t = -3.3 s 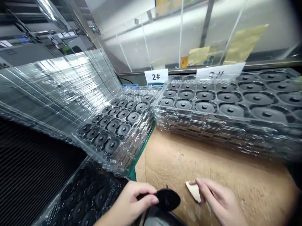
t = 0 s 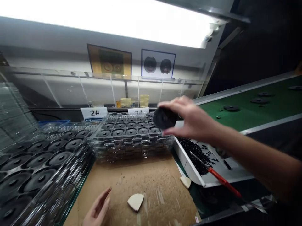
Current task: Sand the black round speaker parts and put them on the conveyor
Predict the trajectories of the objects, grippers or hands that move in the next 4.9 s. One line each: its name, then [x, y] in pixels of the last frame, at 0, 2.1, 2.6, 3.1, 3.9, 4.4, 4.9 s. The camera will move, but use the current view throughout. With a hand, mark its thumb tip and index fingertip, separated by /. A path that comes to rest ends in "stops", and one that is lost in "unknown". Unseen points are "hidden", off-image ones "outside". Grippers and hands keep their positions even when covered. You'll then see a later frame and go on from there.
black round speaker part: [165, 118] outside hidden hidden outside [110, 217] [110, 207]
white wedge-shaped sanding pad: [136, 202] outside [117, 214] [122, 204] [135, 219] [112, 216] [103, 204]
left hand: [110, 198]/[111, 190] outside/[107, 219] unknown
right hand: [162, 134]/[159, 107] outside outside [130, 207]/[121, 206] [141, 213]/[136, 207] [113, 224]/[102, 221] [111, 219]/[102, 206]

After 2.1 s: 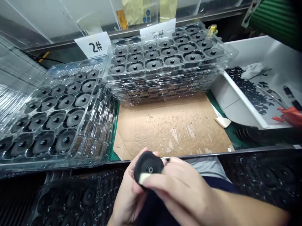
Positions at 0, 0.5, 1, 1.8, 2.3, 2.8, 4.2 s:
black round speaker part: [149, 168] hidden hidden [155, 155] [149, 148] [148, 143] [147, 150]
white wedge-shaped sanding pad: [144, 179] [166, 158] [166, 144] [169, 146] [157, 155] [144, 149] [171, 138]
right hand: [161, 182]/[145, 171] [174, 180]/[158, 178] [175, 146]/[162, 144] [174, 142]/[168, 138] [158, 159]/[144, 156] [158, 161]/[142, 148] [172, 143]/[163, 138]

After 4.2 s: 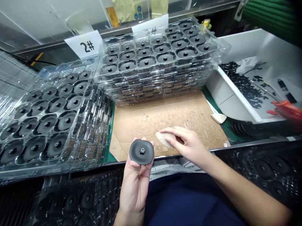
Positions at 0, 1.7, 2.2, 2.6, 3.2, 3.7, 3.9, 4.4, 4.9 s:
black round speaker part: [142, 152] [152, 167] [149, 169] [154, 167] [148, 163] [143, 156] [144, 160] [149, 165] [154, 170]
white wedge-shaped sanding pad: [165, 139] [155, 155] [182, 182] [171, 186] [170, 144] [157, 166] [177, 154] [134, 155] [148, 148]
left hand: [133, 156]/[135, 140] [145, 171]/[146, 150] [133, 187]/[141, 151] [144, 180]/[147, 150] [149, 174]/[138, 148] [154, 166]/[133, 147] [151, 166]/[131, 147] unknown
right hand: [166, 143]/[158, 139] [168, 161]/[152, 157] [183, 180]/[172, 177] [191, 182]/[168, 174] [171, 144]/[163, 140] [161, 167]/[147, 160] [179, 152]/[169, 146] [151, 170]/[135, 162] [165, 147]/[150, 150]

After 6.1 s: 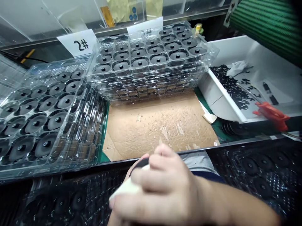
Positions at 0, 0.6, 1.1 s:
black round speaker part: [141, 165] [132, 172] [147, 165]
white wedge-shaped sanding pad: [128, 188] [158, 135] [158, 135]
left hand: [137, 171]/[144, 153] [111, 173]/[134, 152] [154, 174]/[120, 151]
right hand: [142, 183]/[127, 181] [164, 134]/[156, 130] [162, 147]/[156, 143]

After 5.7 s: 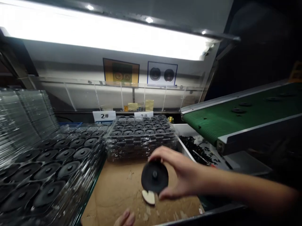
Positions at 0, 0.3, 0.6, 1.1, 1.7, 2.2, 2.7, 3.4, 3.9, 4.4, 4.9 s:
black round speaker part: [155, 177] outside [139, 224] [116, 207] [120, 202] [132, 204] [142, 205] [140, 198] [144, 195] [143, 197] [142, 200]
white wedge-shaped sanding pad: [149, 197] [149, 197] [149, 197] [142, 197] [121, 205] [133, 186] [141, 180] [155, 191] [142, 195] [141, 185] [159, 188]
right hand: [163, 199]/[151, 162] outside [146, 218]/[142, 210] [143, 198]/[138, 193] [122, 200]/[113, 198] [140, 194]/[132, 193] [147, 181]/[140, 179] [156, 196]/[153, 191] [147, 195]/[140, 185] [148, 191]/[141, 182] [159, 192]/[154, 181]

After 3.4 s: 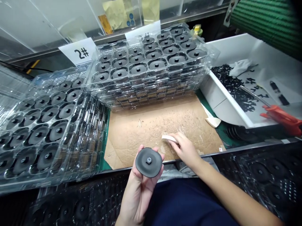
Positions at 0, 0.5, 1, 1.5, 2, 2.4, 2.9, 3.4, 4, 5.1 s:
black round speaker part: [149, 162] [155, 154] [153, 160] [152, 169] [146, 171] [141, 172] [139, 164] [138, 156] [138, 163] [140, 159]
white wedge-shaped sanding pad: [169, 138] [150, 169] [146, 167] [179, 157] [132, 189] [148, 187] [147, 176] [165, 149] [149, 157] [129, 175]
left hand: [135, 167]/[143, 148] [149, 162]/[147, 147] unknown
right hand: [170, 144]/[166, 138] [159, 171]/[146, 157] [159, 179]/[143, 165] [179, 164]/[169, 150] [153, 198]/[134, 183] [165, 192]/[149, 179] [158, 175]/[145, 166] [168, 149]/[161, 145] [156, 173]/[142, 166] [148, 184]/[133, 173]

